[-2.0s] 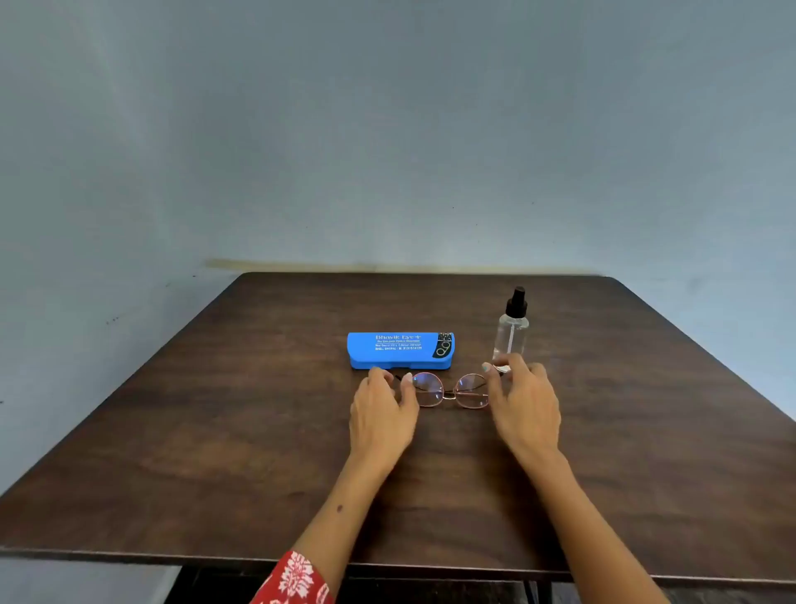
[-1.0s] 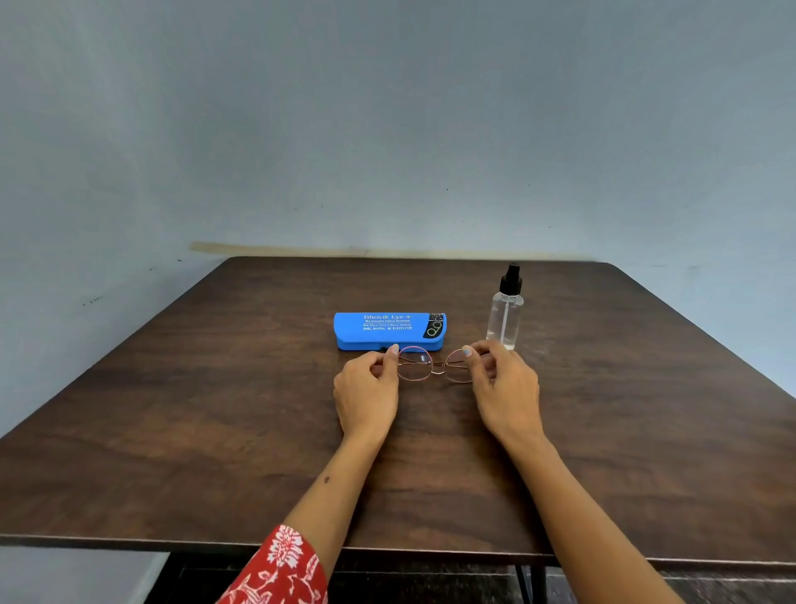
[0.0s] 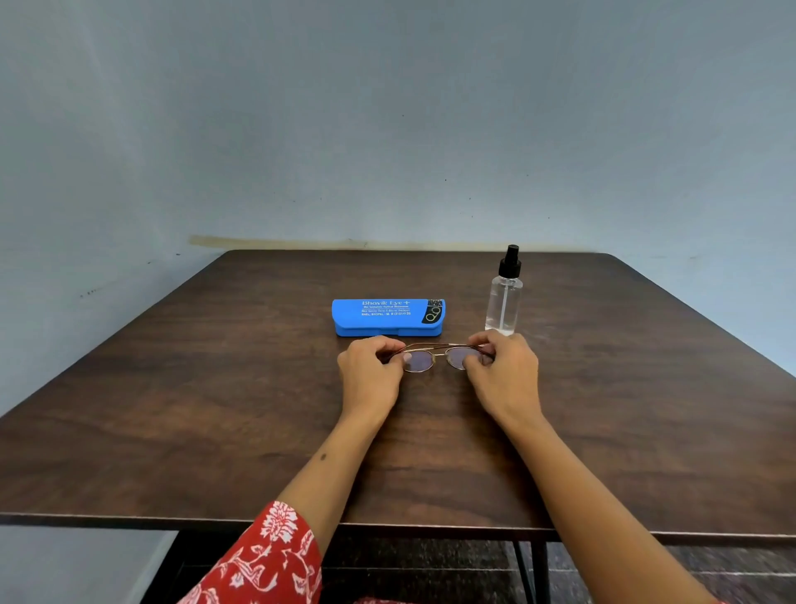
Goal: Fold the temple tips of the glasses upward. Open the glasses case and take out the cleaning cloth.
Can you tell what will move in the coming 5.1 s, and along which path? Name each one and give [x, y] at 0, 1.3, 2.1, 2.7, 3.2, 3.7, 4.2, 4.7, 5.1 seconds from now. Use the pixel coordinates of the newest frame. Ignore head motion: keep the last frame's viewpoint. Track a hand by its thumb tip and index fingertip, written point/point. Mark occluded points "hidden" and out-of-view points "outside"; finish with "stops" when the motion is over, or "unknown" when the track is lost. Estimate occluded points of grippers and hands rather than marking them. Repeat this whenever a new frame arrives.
metal-framed eyeglasses: [440, 354] [449, 361] [453, 365] stops
blue glasses case: [388, 316] [388, 316] [388, 316] [388, 316] [388, 316] [388, 316] [388, 316] [386, 317] [365, 318]
left hand: [407, 349]/[403, 337] [418, 350]/[414, 345] [427, 351]/[428, 345] [415, 343]/[411, 343] [410, 345]/[412, 338] [356, 332]/[352, 298] [352, 337]/[328, 283] [350, 335]/[332, 287] [333, 340]/[323, 302]
right hand: [468, 356]/[466, 341] [508, 320]/[499, 323] [517, 316]/[510, 315] [531, 321]/[523, 320] [527, 323]/[522, 323] [524, 320]/[543, 289] [349, 359]/[343, 320] [361, 320]/[371, 289] [338, 320]/[339, 302]

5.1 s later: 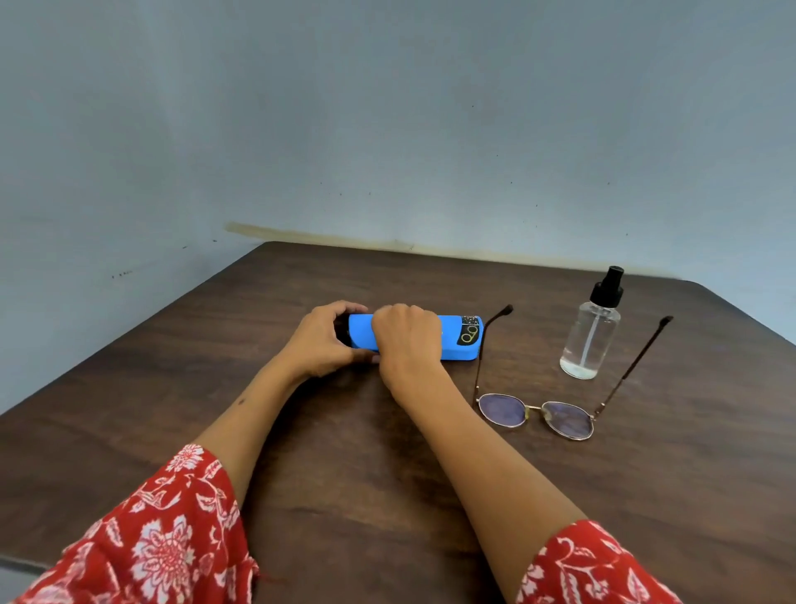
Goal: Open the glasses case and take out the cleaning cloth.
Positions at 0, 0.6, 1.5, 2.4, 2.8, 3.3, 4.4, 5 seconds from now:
yellow cleaning cloth: hidden hidden [377, 340] [400, 338] [399, 336] [399, 334] [410, 293] [441, 345]
left hand: [378, 358]/[369, 312] [379, 367]/[365, 309] [376, 362]/[371, 306] [381, 361]/[360, 303] [375, 356]/[355, 297] [375, 353]/[360, 297] [375, 351]/[366, 305] [409, 311]/[408, 286]
right hand: [386, 335]/[388, 314] [391, 320]/[386, 305] [405, 281]/[416, 256] [441, 326]/[447, 319] [437, 326]/[440, 322] [437, 330]/[439, 325] [409, 261]/[434, 229] [420, 306]/[431, 266]

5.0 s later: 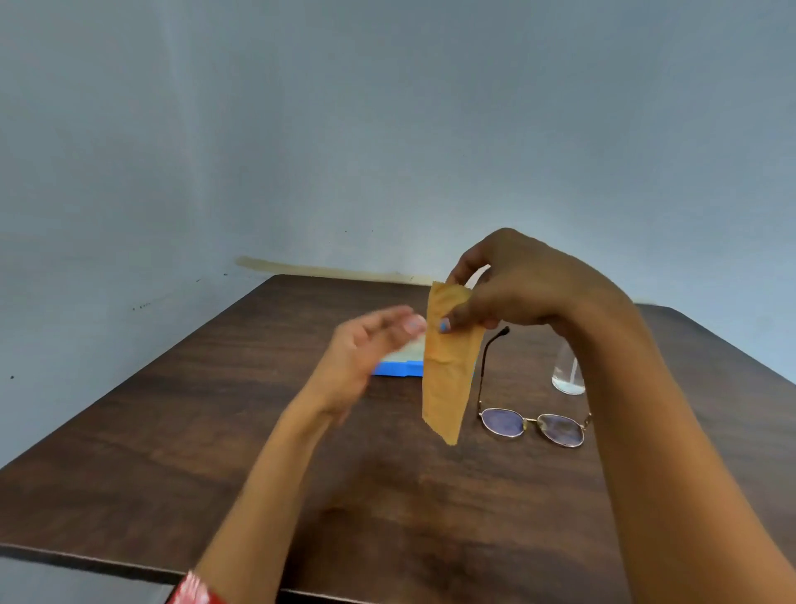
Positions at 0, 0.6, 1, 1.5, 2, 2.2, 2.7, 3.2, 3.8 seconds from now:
yellow cleaning cloth: [451, 361] [459, 418] [462, 418] [463, 406] [468, 412] [466, 415] [468, 421] [472, 430] [472, 435]
left hand: [426, 332]/[419, 313] [469, 378]/[489, 380] [470, 373]/[499, 378] [466, 378]/[478, 366] [467, 388]/[478, 369] [468, 397]/[474, 380] [470, 421]/[469, 386] [454, 408]/[449, 387] [461, 428]/[444, 410]
right hand: [434, 328]/[441, 296] [480, 300]/[506, 291] [477, 381]/[479, 399] [480, 354]/[464, 376] [469, 369]/[471, 375] [472, 388]/[479, 386] [473, 429]/[471, 399] [483, 430]/[486, 419] [503, 406]/[483, 422]

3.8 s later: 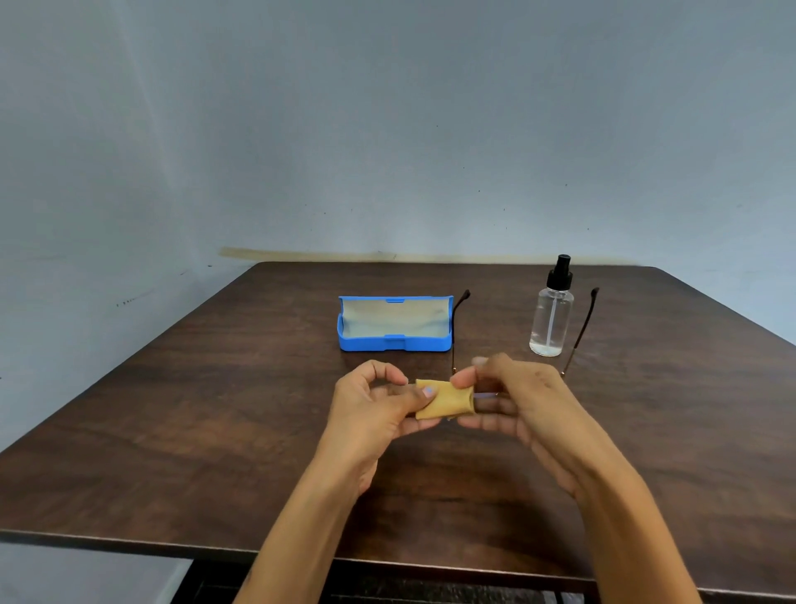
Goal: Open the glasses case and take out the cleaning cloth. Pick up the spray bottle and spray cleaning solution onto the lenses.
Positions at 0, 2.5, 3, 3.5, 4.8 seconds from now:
metal-framed eyeglasses: [494, 394] [494, 394] [494, 394] [505, 381] [470, 332]
yellow cleaning cloth: [444, 399] [443, 445] stops
clear spray bottle with black nozzle: [553, 309] hidden [578, 377] [566, 368] [509, 335]

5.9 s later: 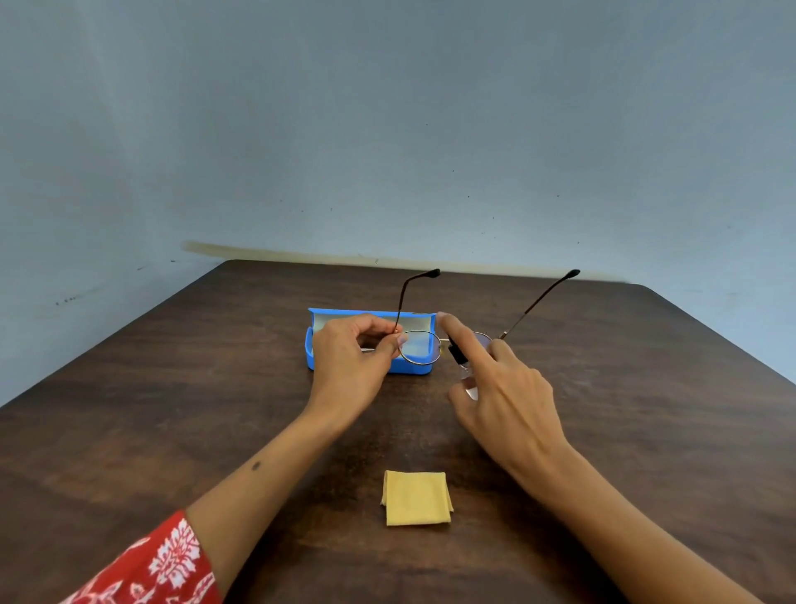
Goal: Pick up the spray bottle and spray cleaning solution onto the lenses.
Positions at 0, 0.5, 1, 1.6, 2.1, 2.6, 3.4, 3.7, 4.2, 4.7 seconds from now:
metal-framed eyeglasses: [445, 340] [449, 341] [441, 336] [436, 329] [437, 330] [436, 331] [426, 331] [428, 335] stops
clear spray bottle with black nozzle: [473, 376] [474, 376] [486, 367] [504, 368] [509, 368] [510, 366] [545, 345] [536, 327] stops
left hand: [402, 333]/[404, 325] [405, 333]/[407, 324] [394, 329]/[395, 320] [388, 323]/[386, 313] [389, 323]/[387, 313] [388, 325]/[386, 313] [380, 325]/[377, 314] [382, 330]/[382, 320] stops
right hand: [457, 371]/[447, 295] [463, 370]/[447, 300] [472, 370]/[464, 289] [500, 361]/[485, 302] [504, 360]/[492, 302] [500, 359]/[488, 297] [519, 338]/[558, 293] [512, 318]/[546, 288] [517, 332]/[577, 293] [414, 424]/[438, 419]

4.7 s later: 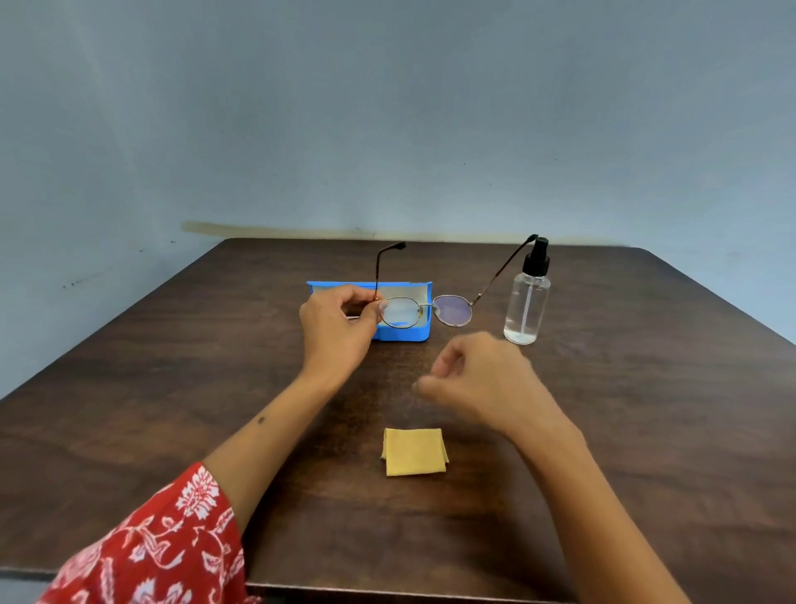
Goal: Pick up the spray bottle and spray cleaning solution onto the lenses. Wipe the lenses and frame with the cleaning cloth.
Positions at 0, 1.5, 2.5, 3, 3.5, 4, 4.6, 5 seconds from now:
yellow cleaning cloth: [414, 452] [400, 322] [395, 317] [399, 310] [390, 314] [402, 310] stops
right hand: [411, 383]/[433, 378] [410, 343]/[399, 329] [402, 337]/[396, 324] [407, 329]/[402, 315] [398, 336]/[390, 323] [408, 328]/[403, 318] stops

